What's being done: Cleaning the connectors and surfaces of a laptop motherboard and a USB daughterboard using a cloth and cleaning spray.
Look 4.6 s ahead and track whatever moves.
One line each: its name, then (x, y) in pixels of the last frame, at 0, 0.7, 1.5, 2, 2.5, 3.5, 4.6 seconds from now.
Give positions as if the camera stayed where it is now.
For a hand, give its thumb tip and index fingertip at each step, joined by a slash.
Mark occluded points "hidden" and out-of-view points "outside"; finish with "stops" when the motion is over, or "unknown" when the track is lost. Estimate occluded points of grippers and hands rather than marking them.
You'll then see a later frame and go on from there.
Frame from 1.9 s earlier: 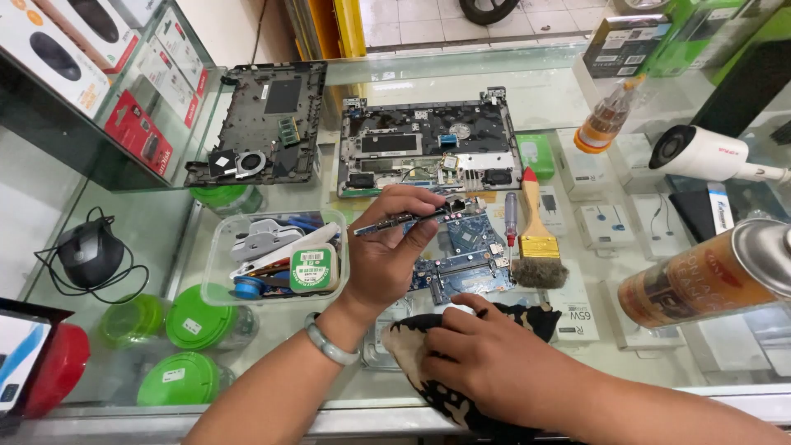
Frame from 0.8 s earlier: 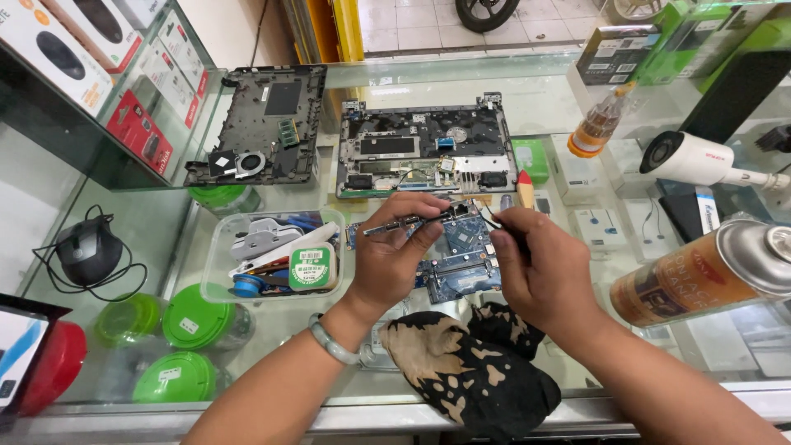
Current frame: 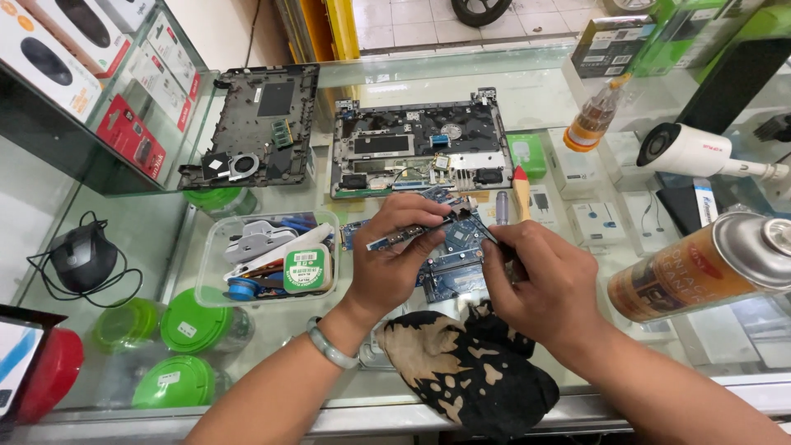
small blue USB daughterboard: (420, 227) (429, 233) (409, 211) (404, 207) (403, 216) (401, 216) (421, 227)
black and beige patterned cloth: (470, 368) (470, 368) (470, 368) (469, 371) (454, 348) (454, 337) (467, 363)
left hand: (446, 232)/(441, 224) (457, 236)/(454, 227) (431, 212)/(429, 203) (425, 213)/(424, 199) (425, 223)/(423, 209) (425, 222)/(422, 208) (451, 229)/(449, 218)
right hand: (487, 240)/(489, 232) (491, 235)/(488, 240) (499, 254)/(494, 251) (463, 336)/(465, 338) (456, 361)/(451, 357) (438, 383)/(423, 329) (496, 231)/(494, 223)

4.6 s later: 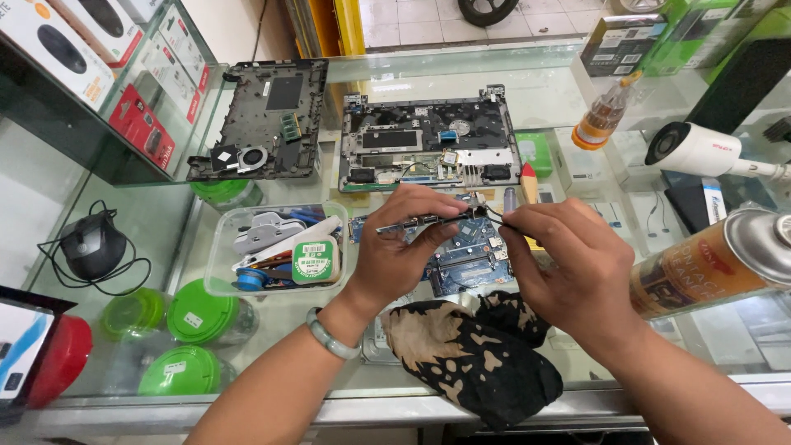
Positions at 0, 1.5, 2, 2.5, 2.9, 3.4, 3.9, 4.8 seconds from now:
small blue USB daughterboard: (431, 220) (411, 206) (422, 233) (435, 238) (438, 242) (431, 252) (428, 257) (435, 220)
black and beige patterned cloth: (476, 356) (473, 360) (490, 262) (502, 277) (489, 279) (488, 286) (486, 291) (486, 282)
black curved tweezers: (504, 221) hidden (572, 247) (573, 249) (498, 243) (530, 254) (518, 244) (500, 227)
left hand: (462, 222)/(459, 211) (438, 210)/(437, 200) (455, 236)/(454, 227) (467, 248)/(470, 235) (473, 255)/(471, 246) (464, 254)/(470, 243) (464, 258)/(467, 248) (460, 231)/(461, 224)
right hand: (506, 226)/(505, 217) (472, 314)/(467, 324) (534, 234)/(539, 240) (548, 241)/(560, 243) (515, 248)/(523, 255) (540, 259)/(542, 257) (526, 236)/(525, 245) (504, 231)/(506, 228)

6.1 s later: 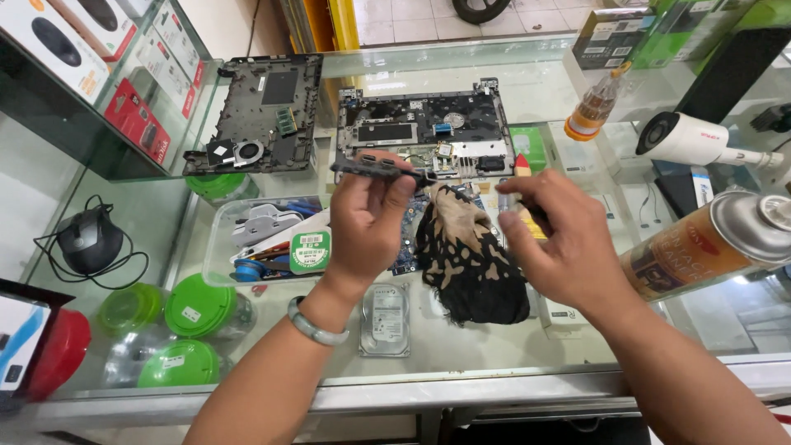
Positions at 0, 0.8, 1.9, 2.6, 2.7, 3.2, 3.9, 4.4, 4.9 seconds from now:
small blue USB daughterboard: (383, 169) (417, 196) (425, 210) (421, 203) (423, 206) (413, 204) (413, 205) (416, 197) (413, 194)
black and beige patterned cloth: (470, 256) (479, 247) (474, 265) (476, 272) (475, 272) (473, 265) stops
black curved tweezers: (531, 208) (557, 214) (495, 252) (508, 282) (521, 263) (496, 223) (489, 220) (482, 221) (482, 222)
left hand: (404, 174)/(412, 171) (447, 207)/(451, 198) (458, 223)/(460, 213) (451, 218)/(452, 212) (455, 223)/(453, 216) (446, 217)/(445, 209) stops
right hand: (501, 208)/(497, 185) (508, 200)/(504, 193) (478, 229)/(482, 225) (480, 239)/(475, 229) (482, 244)/(480, 230) (506, 224)/(506, 217) (511, 220)/(501, 220) (494, 218)/(488, 220) (501, 221)/(492, 220)

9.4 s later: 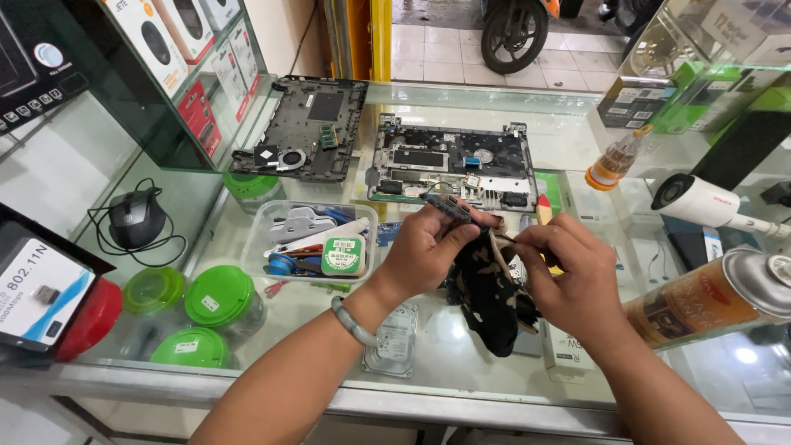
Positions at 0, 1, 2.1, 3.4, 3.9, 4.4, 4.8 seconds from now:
small blue USB daughterboard: (454, 209) (457, 213) (458, 213) (463, 223) (469, 234) (469, 242) (469, 242)
black and beige patterned cloth: (488, 287) (490, 286) (493, 284) (515, 264) (521, 270) (535, 265) (532, 268)
black curved tweezers: (509, 239) (512, 239) (513, 236) (590, 256) (588, 233) (638, 253) (642, 261)
left hand: (480, 223)/(483, 219) (480, 223)/(484, 218) (482, 223)/(488, 216) (486, 229)/(487, 224) (497, 243)/(493, 233) (503, 254)/(490, 241) (502, 254)/(492, 240)
right hand: (520, 240)/(519, 241) (523, 240)/(520, 242) (525, 236)/(522, 238) (539, 229)/(533, 222) (548, 229)/(533, 224) (579, 246)/(574, 228) (583, 252)/(579, 230)

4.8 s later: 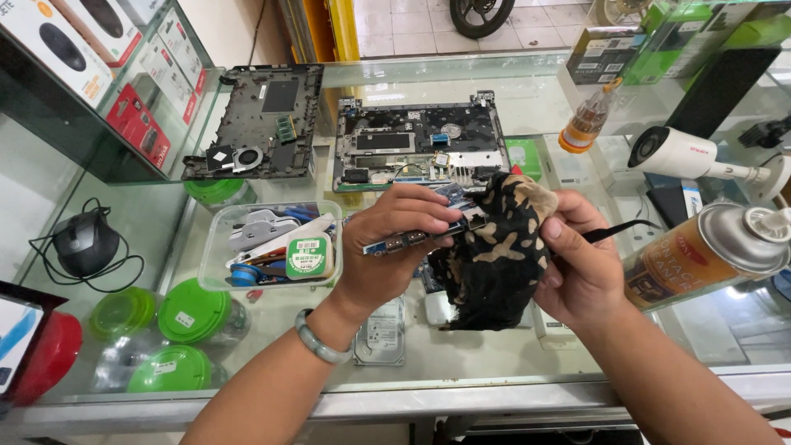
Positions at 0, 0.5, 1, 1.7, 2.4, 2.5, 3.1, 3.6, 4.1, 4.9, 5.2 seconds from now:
small blue USB daughterboard: (424, 234) (418, 233) (420, 244) (420, 230) (413, 195) (412, 195) (437, 222) (436, 232) (455, 204) (451, 182) (452, 182)
black and beige patterned cloth: (494, 253) (468, 254) (478, 246) (512, 260) (612, 126) (654, 149) (607, 189) stops
black curved tweezers: (611, 231) (542, 284) (550, 284) (631, 245) (629, 200) (618, 183) (505, 224) (557, 226) (514, 221) (493, 209) (492, 208)
left hand: (461, 242)/(448, 230) (461, 238)/(451, 227) (466, 247)/(457, 236) (451, 243)/(446, 227) (434, 208)/(438, 195) (435, 210)/(436, 195) (465, 239)/(449, 218) (455, 238)/(448, 227) (443, 236)/(440, 196) (444, 213)/(440, 178) (446, 213)/(441, 179)
right hand: (550, 228)/(544, 205) (501, 240)/(509, 225) (501, 244)/(517, 208) (569, 247)/(570, 226) (594, 173)/(632, 115) (581, 173)/(629, 116) (538, 215)/(501, 217) (575, 243)/(549, 208) (527, 222)/(524, 213) (504, 212)/(502, 199) (502, 212)/(501, 200)

